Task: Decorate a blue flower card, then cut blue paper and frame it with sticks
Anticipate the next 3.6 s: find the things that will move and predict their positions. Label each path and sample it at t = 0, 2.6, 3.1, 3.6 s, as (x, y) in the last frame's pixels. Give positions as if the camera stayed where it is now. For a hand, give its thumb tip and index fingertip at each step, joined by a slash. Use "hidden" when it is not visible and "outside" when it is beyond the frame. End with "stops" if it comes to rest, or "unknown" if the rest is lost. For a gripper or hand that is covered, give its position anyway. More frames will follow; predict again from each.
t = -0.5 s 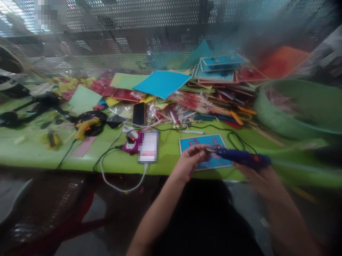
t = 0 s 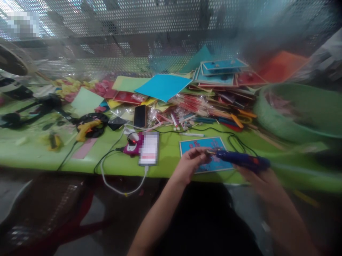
dark blue hot glue gun: (245, 161) (272, 159) (272, 159) (275, 158)
small dark paper flower piece: (206, 154) (203, 162) stops
left hand: (208, 155)/(207, 151) (201, 164)/(204, 163) (201, 164)/(205, 158) (202, 172)/(207, 164)
right hand: (236, 167)/(238, 170) (267, 162)/(261, 167) (268, 162)/(261, 168) (276, 162)/(265, 167)

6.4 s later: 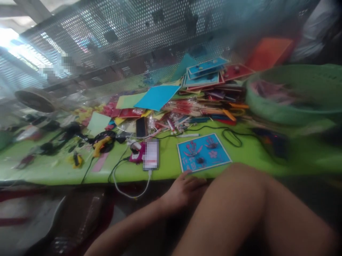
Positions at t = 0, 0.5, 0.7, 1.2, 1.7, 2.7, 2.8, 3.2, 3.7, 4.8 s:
small brownish paper flower piece: hidden hidden hidden hidden (177, 127) (200, 119) (203, 119) (205, 123) (203, 124) (204, 126)
left hand: (203, 197)/(207, 189) (212, 193)/(217, 186) (210, 182)/(214, 177) (179, 130)/(181, 126) (180, 128)/(180, 128) (202, 119)/(201, 119) (207, 120)/(206, 119) (206, 123)/(205, 123) (204, 122)/(206, 123) (207, 125)/(209, 125)

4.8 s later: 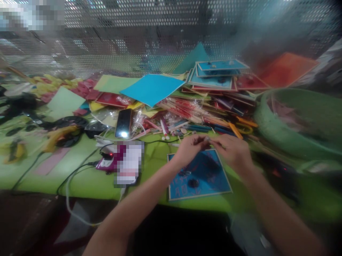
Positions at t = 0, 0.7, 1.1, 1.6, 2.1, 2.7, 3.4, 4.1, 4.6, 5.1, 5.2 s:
left hand: (214, 142)/(213, 141) (214, 141)/(212, 141) (215, 143)/(210, 142) (216, 143)/(214, 143) (214, 142)/(211, 142) (215, 142)/(214, 139) (211, 138)/(206, 138) (213, 142)/(207, 140) (210, 143)/(207, 140) (208, 146)/(209, 140) (207, 143)/(207, 139)

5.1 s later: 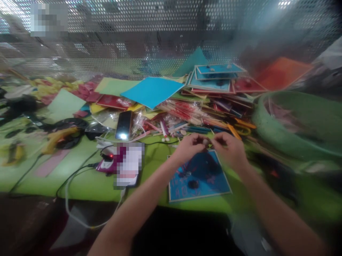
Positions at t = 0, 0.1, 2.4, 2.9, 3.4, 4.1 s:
small brownish paper flower piece: (205, 142) (204, 142) (195, 134) stops
left hand: (207, 147)/(208, 142) (206, 144)/(206, 141) (200, 137)/(201, 136) (200, 138)/(201, 136) (199, 136)/(198, 135) (199, 135)/(198, 135)

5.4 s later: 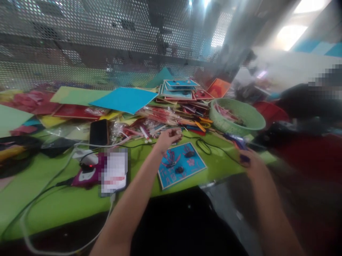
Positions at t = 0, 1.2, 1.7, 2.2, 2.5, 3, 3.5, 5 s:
dark blue hot glue gun: (239, 144) (211, 140) (211, 140) (210, 139) (210, 140) (210, 140) (210, 140) (224, 139)
small brownish paper flower piece: (176, 133) (183, 136) stops
left hand: (184, 135)/(181, 131) (187, 138)/(187, 134) (188, 138)/(187, 135) (188, 138)/(187, 135) (188, 138)/(187, 135) (188, 139)/(188, 135) (188, 138)/(187, 135) (186, 134)/(186, 132)
right hand: (237, 150)/(237, 150) (206, 146)/(206, 152) (205, 146)/(205, 152) (204, 145)/(205, 151) (205, 146)/(205, 152) (204, 146)/(205, 152) (204, 147)/(205, 152) (222, 144)/(217, 148)

